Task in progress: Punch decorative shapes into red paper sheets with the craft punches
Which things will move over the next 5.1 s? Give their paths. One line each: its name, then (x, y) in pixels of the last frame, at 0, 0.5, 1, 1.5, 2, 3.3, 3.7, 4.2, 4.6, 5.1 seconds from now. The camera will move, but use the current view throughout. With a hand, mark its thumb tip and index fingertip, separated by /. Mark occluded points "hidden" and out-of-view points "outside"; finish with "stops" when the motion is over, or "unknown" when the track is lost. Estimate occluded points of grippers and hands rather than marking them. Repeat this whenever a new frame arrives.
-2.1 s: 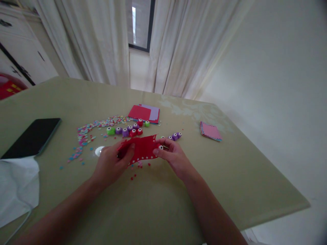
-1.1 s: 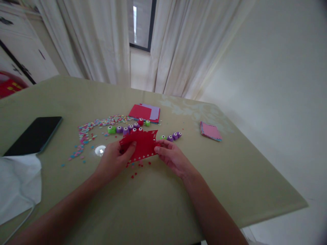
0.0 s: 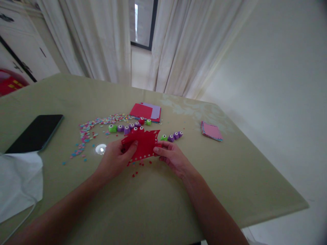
red paper sheet with punched border: (143, 144) (142, 144) (141, 144) (141, 143) (141, 143) (137, 136) (137, 136) (137, 136) (138, 137) (134, 137)
left hand: (139, 142)/(138, 148) (139, 142)/(139, 147) (137, 141)/(140, 142) (138, 141)/(135, 150) (138, 141)/(137, 146) (146, 142)/(146, 144) (147, 144)/(146, 147) (154, 155)/(151, 152) (151, 152)/(149, 150) (142, 141)/(143, 142)
right hand: (152, 149)/(152, 145) (152, 149)/(153, 146) (148, 152)/(150, 147) (157, 141)/(155, 142) (153, 145)/(153, 143) (146, 153)/(147, 144) stops

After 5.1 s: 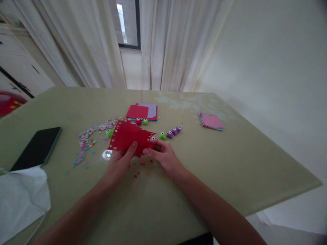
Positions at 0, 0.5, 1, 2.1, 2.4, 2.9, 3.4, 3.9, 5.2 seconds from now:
left hand: (139, 141)/(141, 142) (144, 145)/(143, 143) (148, 149)/(147, 149) (137, 141)/(138, 141) (138, 142)/(139, 142) (138, 141)/(138, 140) (139, 141)/(140, 142) (138, 141)/(137, 150) (137, 141)/(136, 146)
right hand: (143, 151)/(146, 144) (144, 150)/(145, 144) (142, 152)/(144, 146) (141, 152)/(142, 146) (144, 150)/(144, 145) (148, 146)/(148, 145) (151, 145)/(149, 143) (153, 144)/(148, 144) (147, 148)/(148, 140)

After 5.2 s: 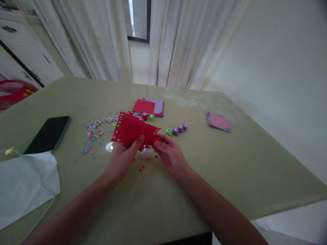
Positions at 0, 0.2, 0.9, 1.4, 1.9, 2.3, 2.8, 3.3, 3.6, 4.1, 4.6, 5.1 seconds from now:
red paper sheet with punched border: (135, 131) (134, 132) (134, 135) (135, 135) (134, 132) (135, 135) (137, 136) (139, 138) (139, 137) (138, 135) (135, 132) (134, 136)
left hand: (144, 135)/(142, 140) (147, 136)/(145, 137) (149, 138)/(146, 143) (148, 138)/(147, 138) (146, 137)/(146, 135) (148, 139)/(147, 137) (148, 138)/(147, 139) (149, 139)/(150, 137) (153, 143)/(151, 140) (152, 141)/(151, 137) (148, 137)/(145, 132) (152, 141)/(150, 135)
right hand: (154, 143)/(155, 135) (154, 142)/(154, 136) (151, 144)/(150, 136) (151, 145)/(151, 137) (150, 145)/(152, 137) (148, 147)/(150, 139) (148, 146)/(149, 141) (149, 146)/(150, 142) (147, 147)/(149, 146) (147, 147)/(148, 144) (148, 147)/(149, 140) (152, 144)/(150, 137)

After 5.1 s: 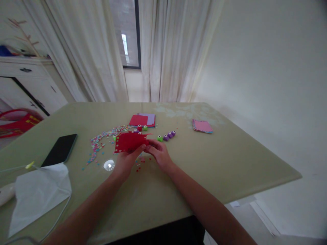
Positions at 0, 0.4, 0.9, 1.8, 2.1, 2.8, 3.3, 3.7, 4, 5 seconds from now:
red paper sheet with punched border: (131, 142) (132, 141) (131, 143) (131, 146) (131, 143) (137, 144) (131, 138) (132, 139) (131, 138) (126, 136)
right hand: (145, 146)/(144, 142) (148, 142)/(145, 140) (145, 144)/(145, 137) (141, 151)/(138, 143) (140, 151)/(139, 143) (143, 146)/(144, 144) (146, 143)/(146, 141) (144, 144)/(144, 142) (145, 145)/(145, 140) (148, 141)/(144, 140)

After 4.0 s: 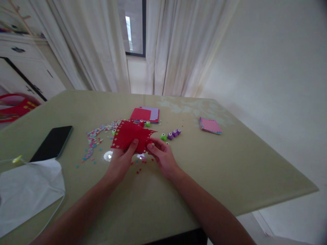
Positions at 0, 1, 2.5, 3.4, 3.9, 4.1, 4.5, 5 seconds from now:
red craft punch: (151, 146) (150, 143) (150, 146) (149, 146) (151, 150) (151, 150) (152, 157) (152, 159)
left hand: (137, 139)/(137, 136) (135, 135)/(133, 134) (149, 150)/(149, 149) (142, 146)/(144, 146) (144, 148)/(147, 145) (144, 148)/(148, 146) (146, 153)/(148, 154) (148, 155)/(149, 152)
right hand: (147, 145)/(148, 139) (152, 141)/(146, 138) (154, 141)/(143, 141) (153, 144)/(147, 141) (154, 152)/(149, 142) (155, 152)/(149, 142) (157, 160)/(152, 150) (154, 173)/(153, 155)

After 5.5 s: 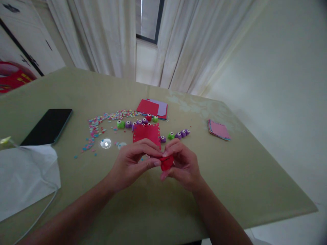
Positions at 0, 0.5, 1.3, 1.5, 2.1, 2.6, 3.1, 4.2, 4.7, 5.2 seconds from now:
red paper sheet with punched border: (146, 135) (146, 135) (146, 135) (146, 135) (146, 135) (146, 135) (145, 139) (165, 145) (226, 118) hidden
red craft punch: (167, 163) (165, 157) (164, 167) (163, 171) (161, 173) (165, 158) (194, 135) (193, 141) stops
left hand: (162, 164)/(163, 158) (161, 163)/(163, 153) (150, 173)/(157, 170) (149, 173)/(154, 176) unknown
right hand: (158, 180)/(165, 158) (163, 163)/(167, 146) (169, 174)/(170, 164) (171, 174)/(170, 168) (168, 180)/(167, 173) (164, 164)/(170, 152) (194, 130)/(194, 130) (175, 141)/(172, 142) (230, 112)/(226, 117) unknown

